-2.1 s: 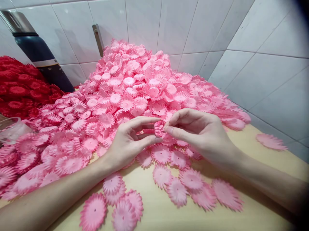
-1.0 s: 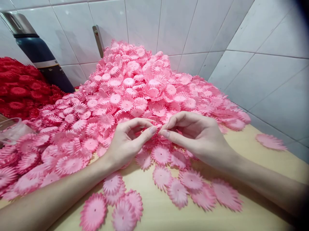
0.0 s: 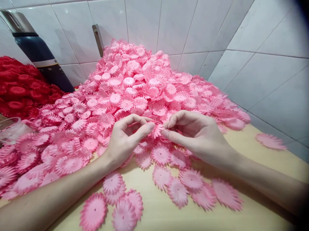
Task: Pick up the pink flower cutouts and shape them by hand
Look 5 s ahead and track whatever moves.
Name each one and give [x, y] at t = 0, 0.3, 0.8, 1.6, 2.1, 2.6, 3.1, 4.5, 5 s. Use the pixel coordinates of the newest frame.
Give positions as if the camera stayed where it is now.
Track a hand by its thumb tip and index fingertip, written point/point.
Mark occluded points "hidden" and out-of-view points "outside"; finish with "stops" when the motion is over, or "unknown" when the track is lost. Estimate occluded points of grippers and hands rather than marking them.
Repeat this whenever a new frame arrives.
stack of pink flower cutouts: [157, 130] [157, 129] [160, 130] [154, 127] [157, 129] [154, 130] [140, 122] [160, 121] [161, 125]
left hand: [157, 127]/[150, 130] [153, 125]/[146, 123] [162, 137]/[158, 126] [153, 129]/[143, 127] [158, 130]/[147, 124] [158, 127]/[157, 127] [145, 119]/[143, 123] [158, 132]/[159, 118] [160, 134]/[161, 117]
right hand: [163, 134]/[167, 130] [168, 130]/[163, 128] [163, 133]/[167, 123] [161, 129]/[172, 132] [162, 133]/[176, 133] [161, 133]/[176, 134] [168, 127]/[184, 131] [163, 135]/[164, 126] [165, 133]/[165, 125]

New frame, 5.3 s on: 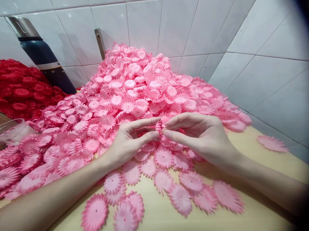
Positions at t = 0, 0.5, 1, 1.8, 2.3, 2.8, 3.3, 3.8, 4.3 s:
stack of pink flower cutouts: [160, 126] [160, 127] [158, 128] [156, 129] [160, 130] [155, 130] [158, 131] [155, 131] [150, 131]
left hand: [160, 136]/[162, 119] [160, 136]/[163, 120] [161, 137]/[162, 123] [157, 131]/[150, 128] [160, 134]/[156, 128] [155, 129]/[152, 125] [158, 133]/[158, 129] [155, 128]/[151, 126] [155, 125]/[149, 120]
right hand: [164, 136]/[165, 128] [164, 137]/[167, 131] [164, 135]/[167, 132] [168, 134]/[162, 139] [161, 139]/[166, 138] [164, 135]/[181, 141] [160, 140]/[164, 135] [162, 132]/[177, 137] [165, 132]/[171, 118]

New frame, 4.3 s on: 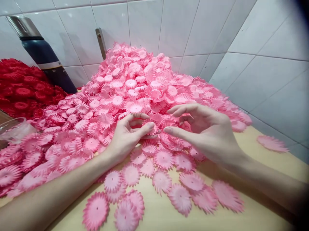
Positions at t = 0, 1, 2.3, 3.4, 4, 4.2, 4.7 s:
stack of pink flower cutouts: [151, 130] [161, 128] [162, 130] [162, 131] stops
left hand: [155, 125]/[150, 120] [162, 136]/[167, 121] [163, 139]/[170, 124] [164, 138]/[171, 124] [165, 138]/[171, 125] [164, 138]/[165, 127] [156, 132]/[158, 128]
right hand: [166, 131]/[171, 118] [166, 135]/[166, 126] [164, 136]/[166, 128] [165, 137]/[166, 129] stops

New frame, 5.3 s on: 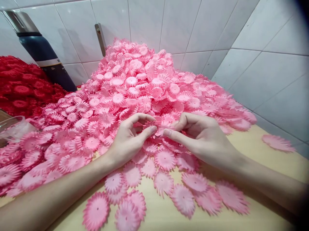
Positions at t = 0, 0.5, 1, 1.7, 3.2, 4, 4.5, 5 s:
stack of pink flower cutouts: [161, 130] [163, 131] [159, 131] [153, 129] [150, 127] [161, 125] [161, 128] [161, 128]
left hand: [159, 127]/[156, 122] [160, 130]/[161, 126] [160, 130]/[158, 129] [160, 129]/[156, 129] [157, 121]/[148, 122] [163, 131]/[164, 119] [164, 132]/[164, 121] [164, 132]/[165, 121]
right hand: [163, 134]/[178, 138] [163, 139]/[175, 134] [162, 135]/[175, 137] [162, 137]/[167, 127] [166, 131]/[169, 123] [163, 136]/[161, 131] [163, 137]/[164, 129] [166, 135]/[165, 128]

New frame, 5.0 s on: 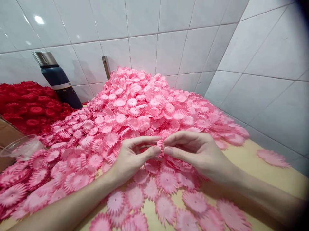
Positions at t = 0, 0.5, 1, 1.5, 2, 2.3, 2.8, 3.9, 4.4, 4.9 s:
left hand: [163, 149]/[164, 139] [164, 151]/[164, 142] [159, 145]/[159, 138] [163, 151]/[162, 150] [161, 147]/[164, 149] [161, 148]/[164, 151] [165, 152]/[163, 153] [159, 153]/[158, 150] [163, 153]/[159, 146] [161, 146]/[149, 150]
right hand: [165, 153]/[163, 146] [164, 157]/[167, 151] [170, 146]/[176, 145] [164, 156]/[167, 150] [164, 153]/[167, 148] [164, 153]/[167, 148] [164, 156]/[168, 149] [162, 154]/[164, 153] [162, 159]/[166, 152] [162, 152]/[176, 155]

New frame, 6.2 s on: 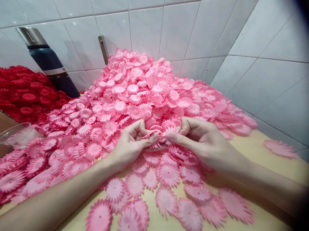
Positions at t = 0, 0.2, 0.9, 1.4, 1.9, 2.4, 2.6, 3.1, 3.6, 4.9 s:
stack of pink flower cutouts: [155, 134] [155, 133] [156, 137] [149, 133] [156, 132] [163, 135] [164, 134] [164, 134] [164, 134] [165, 139]
left hand: [164, 136]/[144, 137] [163, 134]/[146, 136] [166, 138]/[152, 141] [155, 127]/[146, 131] [160, 132]/[159, 128] [163, 135]/[164, 128] [164, 137]/[163, 129] [166, 140]/[164, 130] [166, 141]/[166, 131] [160, 135]/[157, 130]
right hand: [167, 136]/[189, 140] [167, 137]/[188, 140] [163, 143]/[180, 145] [171, 135]/[182, 135] [166, 145]/[163, 142] [165, 142]/[164, 135] [166, 140]/[164, 135] [167, 140]/[165, 138] [168, 140]/[165, 133] [172, 136]/[179, 134]

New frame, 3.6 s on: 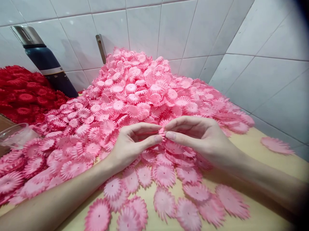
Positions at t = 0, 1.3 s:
left hand: [165, 140]/[164, 130] [159, 134]/[155, 129]
right hand: [166, 138]/[163, 131] [170, 135]/[177, 132]

